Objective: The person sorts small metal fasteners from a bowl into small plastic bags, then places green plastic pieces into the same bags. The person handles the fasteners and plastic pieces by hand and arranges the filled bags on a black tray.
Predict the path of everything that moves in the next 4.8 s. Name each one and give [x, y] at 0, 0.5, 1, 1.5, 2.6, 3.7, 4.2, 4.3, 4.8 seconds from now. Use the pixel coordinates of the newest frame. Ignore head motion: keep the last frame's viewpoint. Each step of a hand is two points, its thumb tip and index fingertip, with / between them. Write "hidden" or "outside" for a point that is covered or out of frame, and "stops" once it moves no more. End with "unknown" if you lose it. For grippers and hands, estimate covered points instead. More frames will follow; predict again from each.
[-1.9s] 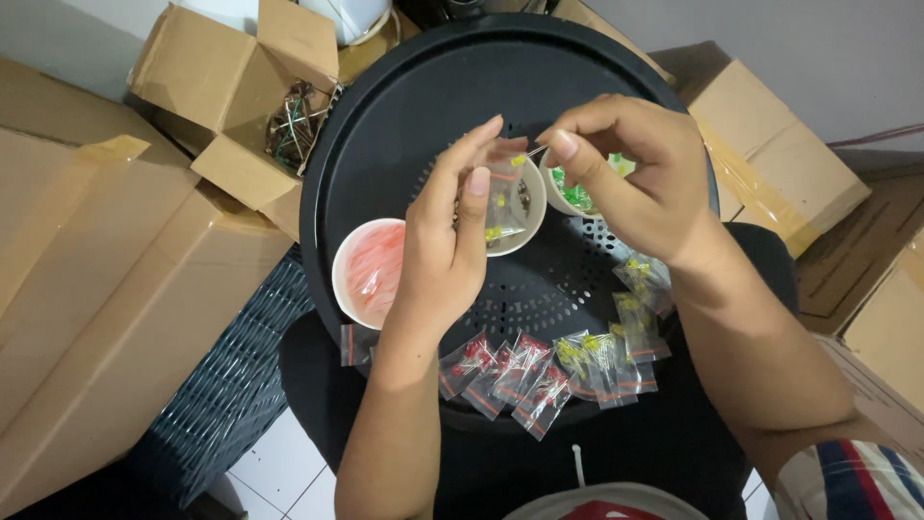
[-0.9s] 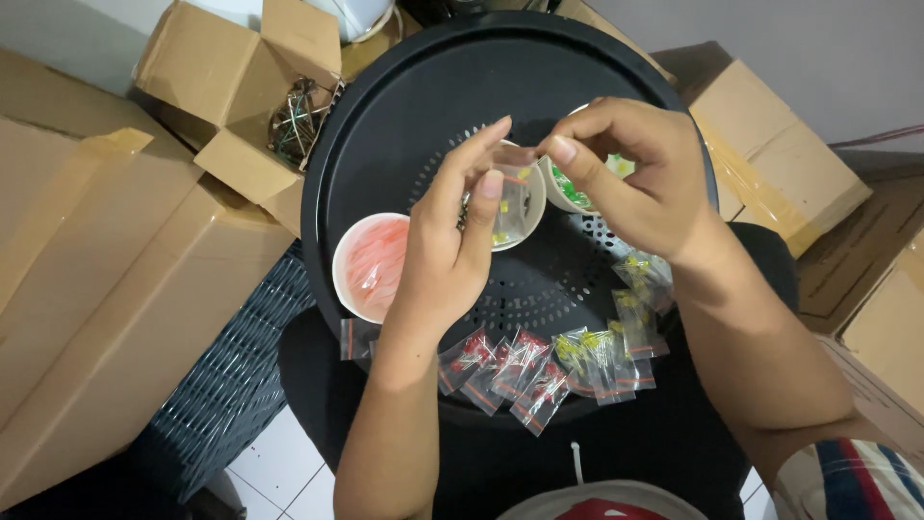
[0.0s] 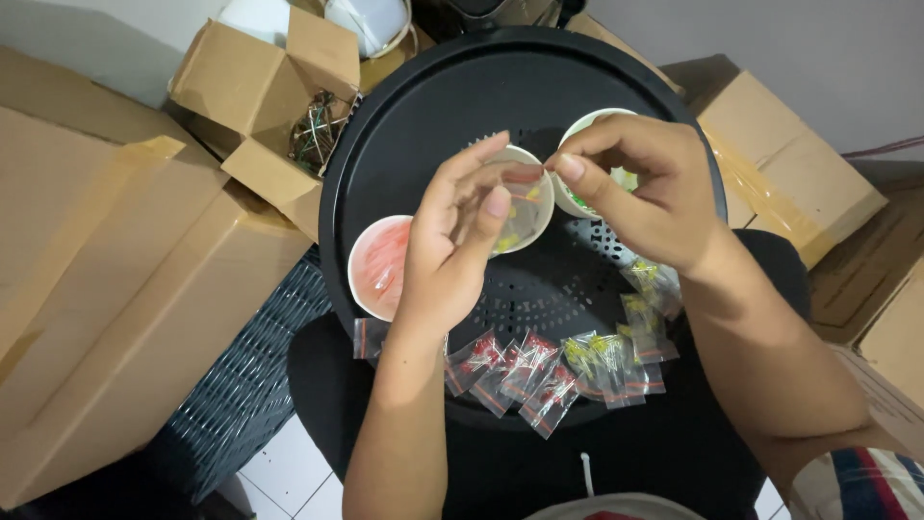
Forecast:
small clear zip bag with red seal: [517, 209] [517, 208] [515, 223] [517, 207] [498, 188] [488, 167] [493, 154] [497, 150] [536, 156]
left hand: [501, 196]/[506, 139] [519, 205]/[505, 141] [504, 199]/[511, 145] [503, 196]/[518, 149] [469, 189]/[467, 133] [502, 187]/[464, 143] [501, 189]/[465, 144] [504, 190]/[464, 143] [512, 191]/[475, 140]
right hand: [562, 163]/[559, 173] [552, 170]/[553, 170] [551, 168]/[555, 177] [556, 164]/[560, 176] [541, 177]/[531, 160] [518, 208]/[518, 203] [528, 182]/[524, 169] [530, 177]/[523, 174] [548, 192]/[545, 191]

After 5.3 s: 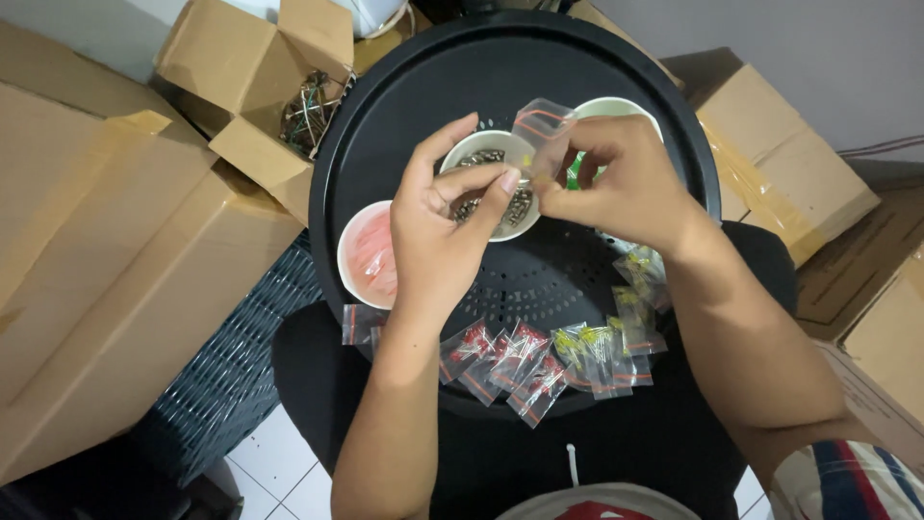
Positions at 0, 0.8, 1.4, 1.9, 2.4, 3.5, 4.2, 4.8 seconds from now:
small clear zip bag with red seal: [537, 144] [556, 153] [551, 150] [543, 196] [526, 174] [526, 169] [525, 174] [489, 171]
left hand: [514, 176]/[475, 121] [529, 192]/[500, 123] [525, 196]/[489, 120] [528, 210]/[549, 148] [529, 203]/[520, 168] [530, 192]/[520, 142] [533, 201]/[505, 128] [462, 161]/[461, 102]
right hand: [546, 183]/[541, 190] [526, 173]/[540, 180] [562, 151]/[564, 141] [571, 178]/[554, 178] [581, 176]/[581, 168] [613, 162]/[594, 152] [590, 173]/[572, 158] [595, 180]/[576, 160]

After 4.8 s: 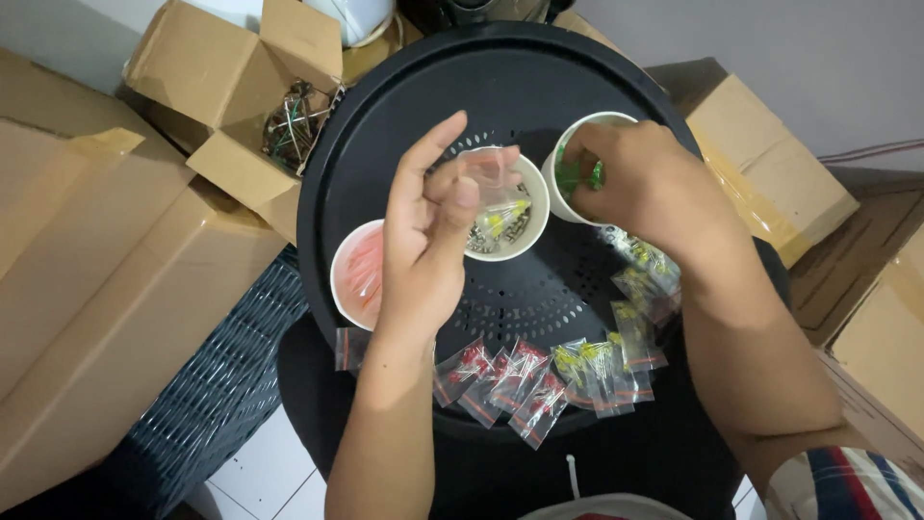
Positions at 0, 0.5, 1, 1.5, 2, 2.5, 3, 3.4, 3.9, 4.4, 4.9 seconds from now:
small clear zip bag with red seal: [494, 195] [490, 199] [487, 201] [492, 201] [533, 204] [532, 198] [531, 202] [533, 203] [537, 203] stops
yellow LED with wire legs: hidden hidden hidden [591, 135] [581, 161] [560, 174] hidden hidden hidden hidden hidden
left hand: [467, 187]/[462, 122] [454, 190]/[454, 127] [455, 195]/[452, 130] [477, 209]/[457, 134] [561, 232]/[532, 178] [559, 228]/[522, 168] [561, 228]/[532, 172] stops
right hand: [593, 195]/[573, 175] [598, 181]/[582, 178] [593, 200]/[572, 164] [597, 131]/[592, 127] [601, 171]/[600, 161] [583, 195]/[564, 177] [640, 173]/[626, 176] [646, 180]/[630, 181] [623, 182]/[589, 177] [650, 182]/[633, 179] [646, 165]/[629, 158]

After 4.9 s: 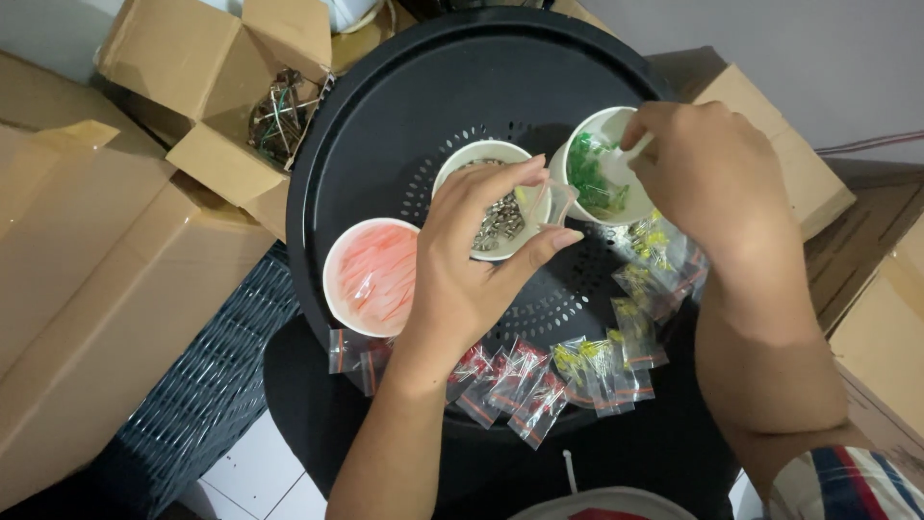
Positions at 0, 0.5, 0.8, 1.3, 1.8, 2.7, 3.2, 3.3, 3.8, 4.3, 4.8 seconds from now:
small clear zip bag with red seal: [546, 204] [547, 202] [547, 204] [547, 203] [544, 202] [557, 207] stops
left hand: [573, 233]/[542, 166] [575, 230]/[545, 162] [574, 232]/[544, 162] [573, 230]/[543, 162] [572, 229]/[541, 159] [588, 238]/[562, 175] [589, 237]/[571, 181] [591, 240]/[568, 178] [583, 237]/[554, 162] stops
right hand: [650, 159]/[632, 152] [629, 172]/[611, 164] [615, 168]/[588, 161] [610, 176]/[580, 170] [610, 168]/[596, 151] [619, 210]/[595, 189] [616, 218]/[600, 202] [606, 223]/[594, 211] [623, 171]/[619, 144] [655, 184]/[638, 184] [612, 172]/[605, 146]

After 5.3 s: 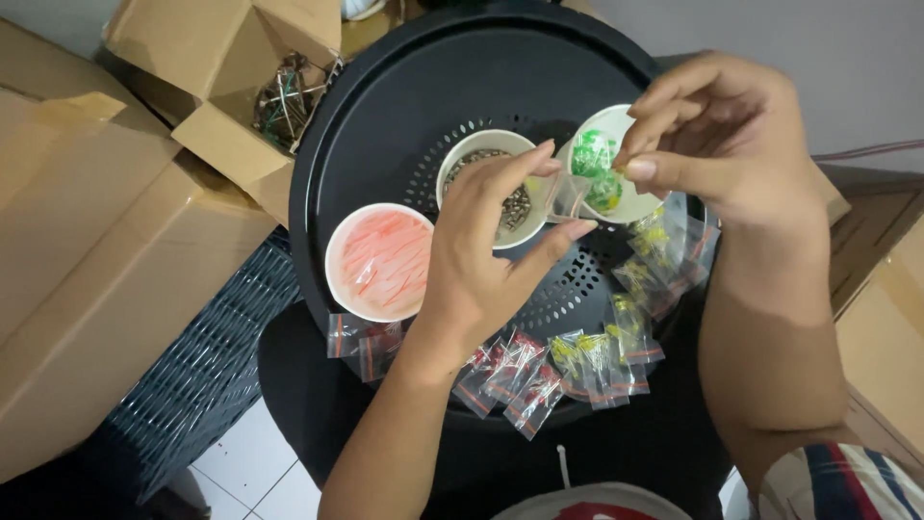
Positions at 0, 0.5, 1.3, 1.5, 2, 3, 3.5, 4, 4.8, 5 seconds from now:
yellow LED with wire legs: [619, 173] [597, 191] hidden hidden hidden hidden hidden hidden hidden hidden
yellow LED with wire legs: hidden hidden hidden hidden hidden [634, 181] [591, 179] [582, 184] hidden hidden
left hand: [585, 224]/[551, 144] [593, 229]/[565, 150] [569, 204]/[560, 147] [559, 200]/[551, 144] [559, 200]/[547, 144] [568, 206]/[555, 143] stops
right hand: [629, 165]/[640, 115] [605, 196]/[616, 140] [643, 188]/[628, 182] [623, 200]/[629, 203] [625, 195]/[619, 188] [635, 166]/[642, 144] [613, 154]/[614, 141] [598, 179]/[584, 157] [623, 190]/[622, 190] [619, 198]/[629, 186]

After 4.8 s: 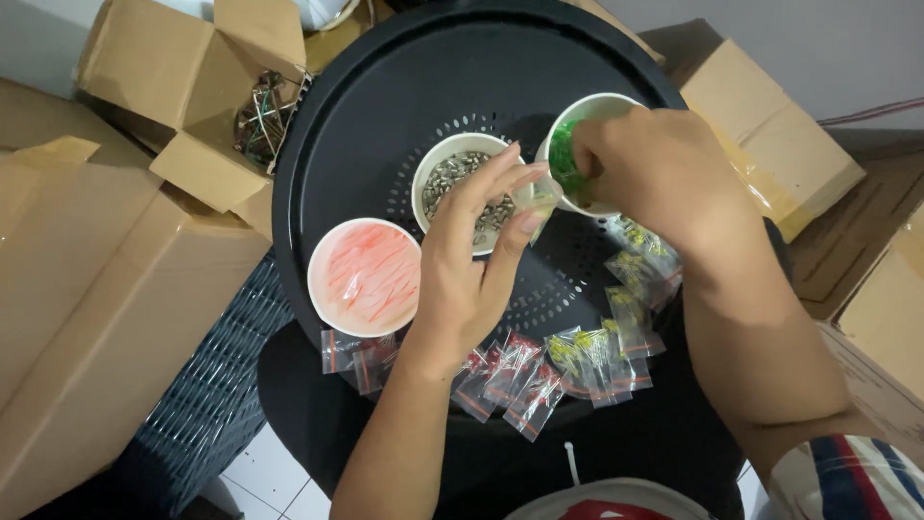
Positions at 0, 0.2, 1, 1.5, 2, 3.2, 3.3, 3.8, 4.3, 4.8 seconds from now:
small clear zip bag with red seal: [536, 202] [538, 203] [540, 201] [542, 192] [543, 192] [523, 210] [525, 216] [509, 215] [512, 201] [509, 203]
yellow LED with wire legs: hidden hidden [595, 137] [626, 108] [606, 126] [599, 146] [597, 151] [572, 144] [567, 209] [562, 214]
left hand: [533, 211]/[519, 150] [534, 215]/[521, 150] [536, 212]/[523, 150] [538, 211]/[529, 156] [544, 211]/[527, 152] [495, 200]/[478, 140] [491, 203]/[478, 141] [459, 190]/[468, 152] [467, 191]/[470, 149] [469, 192]/[474, 154]
right hand: [610, 183]/[608, 184] [606, 191]/[614, 180] [602, 152]/[604, 131] [621, 124]/[631, 88] [621, 125]/[639, 99] [627, 148]/[629, 127] [623, 148]/[623, 131] [590, 151]/[600, 133] [577, 206]/[589, 204] [568, 209]/[591, 216]

